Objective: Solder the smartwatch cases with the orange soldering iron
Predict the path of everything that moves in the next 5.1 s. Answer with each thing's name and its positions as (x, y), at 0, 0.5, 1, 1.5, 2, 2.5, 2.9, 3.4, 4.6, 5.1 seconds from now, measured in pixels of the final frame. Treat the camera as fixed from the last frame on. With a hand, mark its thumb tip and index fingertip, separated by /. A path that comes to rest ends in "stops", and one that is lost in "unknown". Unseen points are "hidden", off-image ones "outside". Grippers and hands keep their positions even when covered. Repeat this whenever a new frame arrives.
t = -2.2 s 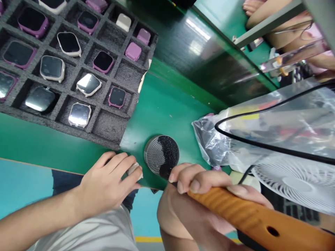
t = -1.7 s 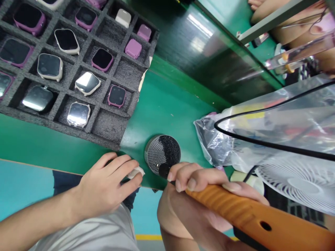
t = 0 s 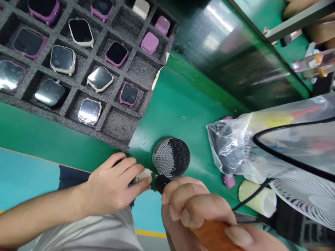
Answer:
orange soldering iron: (215, 236) (163, 185) (215, 227) (264, 231) (266, 234) (250, 238) (238, 241) (230, 235) outside outside
white smartwatch case: (143, 176) (144, 176) (144, 175) (144, 174) (143, 176) (144, 174) (144, 175) (144, 175) (131, 186) (129, 192)
left hand: (146, 183)/(149, 179) (146, 183)/(150, 177) (145, 182)/(149, 178) (143, 189)/(148, 175) (143, 185)/(149, 178) (144, 187)/(150, 180) (146, 187)/(151, 179) (146, 187)/(151, 178) (127, 195)/(145, 180) (118, 202)/(140, 182)
right hand: outside/(188, 225) (222, 240)/(186, 229) outside/(207, 214) unknown

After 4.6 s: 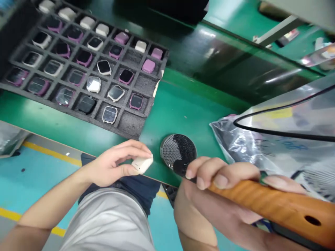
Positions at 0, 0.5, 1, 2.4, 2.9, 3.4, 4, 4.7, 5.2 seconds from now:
orange soldering iron: (264, 201) (252, 201) (262, 209) (166, 165) hidden hidden (272, 217) (314, 239) outside
white smartwatch case: (142, 164) (141, 164) (150, 164) (155, 172) (156, 172) (146, 167) (127, 81) (131, 53) (132, 56)
purple smartwatch case: (149, 66) (149, 66) (149, 66) (149, 66) (149, 66) (149, 66) (149, 66) (149, 66) (150, 113)
left hand: (140, 169)/(153, 160) (134, 170)/(149, 157) (152, 175)/(153, 165) (157, 174)/(158, 171) (157, 174)/(157, 172) (140, 168)/(151, 173) (129, 87)/(135, 83) (129, 52)/(140, 44) (158, 69)/(166, 54)
right hand: outside/(273, 182) outside/(263, 185) unknown

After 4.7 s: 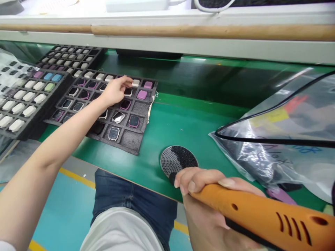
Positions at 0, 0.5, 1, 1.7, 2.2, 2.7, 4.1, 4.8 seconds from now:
orange soldering iron: (249, 211) (267, 215) (233, 191) (211, 185) (203, 191) (195, 196) (208, 181) (211, 203)
purple smartwatch case: (142, 95) (146, 129) (152, 175) (156, 176) (158, 181) stops
left hand: (127, 90)/(135, 84) (150, 97)/(154, 87) (149, 181)/(159, 178) (153, 185)/(161, 178) (158, 192)/(163, 181) (159, 191)/(163, 179) (158, 194)/(164, 182) (160, 192)/(163, 182)
right hand: outside/(224, 186) outside/(246, 184) (258, 225)/(222, 173) (227, 202)/(213, 173) unknown

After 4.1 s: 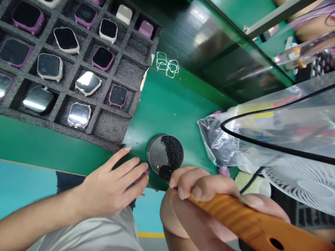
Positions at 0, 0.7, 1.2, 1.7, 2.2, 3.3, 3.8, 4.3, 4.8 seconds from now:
orange soldering iron: (241, 220) (226, 233) (208, 229) (206, 226) (231, 224) hidden hidden (204, 226) (242, 220)
left hand: (141, 189)/(148, 175) (143, 187)/(147, 176) (144, 187)/(148, 175) (143, 186)/(147, 175) (143, 186)/(145, 175) (144, 187)/(148, 177) (143, 185)/(148, 176) (143, 181)/(147, 176) (139, 185)/(146, 174)
right hand: outside/(249, 202) (257, 250)/(238, 230) (244, 245)/(189, 219) (243, 249)/(185, 218) (258, 229)/(249, 218) unknown

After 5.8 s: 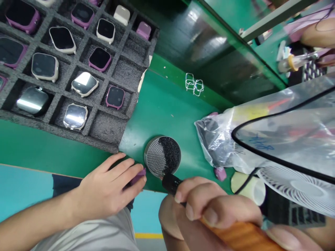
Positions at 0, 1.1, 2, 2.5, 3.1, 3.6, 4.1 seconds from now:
orange soldering iron: hidden (201, 220) outside hidden (305, 249) outside (222, 228)
purple smartwatch case: (139, 175) (140, 175) (139, 41) (137, 48) stops
purple smartwatch case: (144, 30) (144, 30) (144, 30) (139, 88) (132, 168) (137, 175) (138, 175)
left hand: (134, 185)/(143, 179) (136, 183)/(142, 178) (143, 29)/(137, 33) (172, 16)/(163, 9) (126, 174)/(138, 170) (136, 184)/(145, 178) (134, 181)/(146, 177)

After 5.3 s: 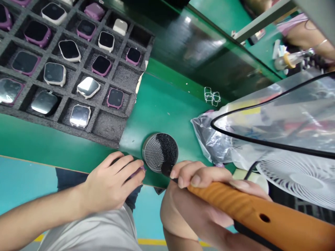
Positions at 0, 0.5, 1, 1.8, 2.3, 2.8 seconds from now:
orange soldering iron: (243, 208) (239, 202) hidden hidden (215, 220) (247, 209)
left hand: (137, 181)/(144, 172) (138, 183)/(144, 174) (142, 186)/(144, 175) (143, 184)/(144, 174) (142, 186)/(144, 174) (140, 183)/(143, 176)
right hand: outside/(241, 187) outside/(231, 179) unknown

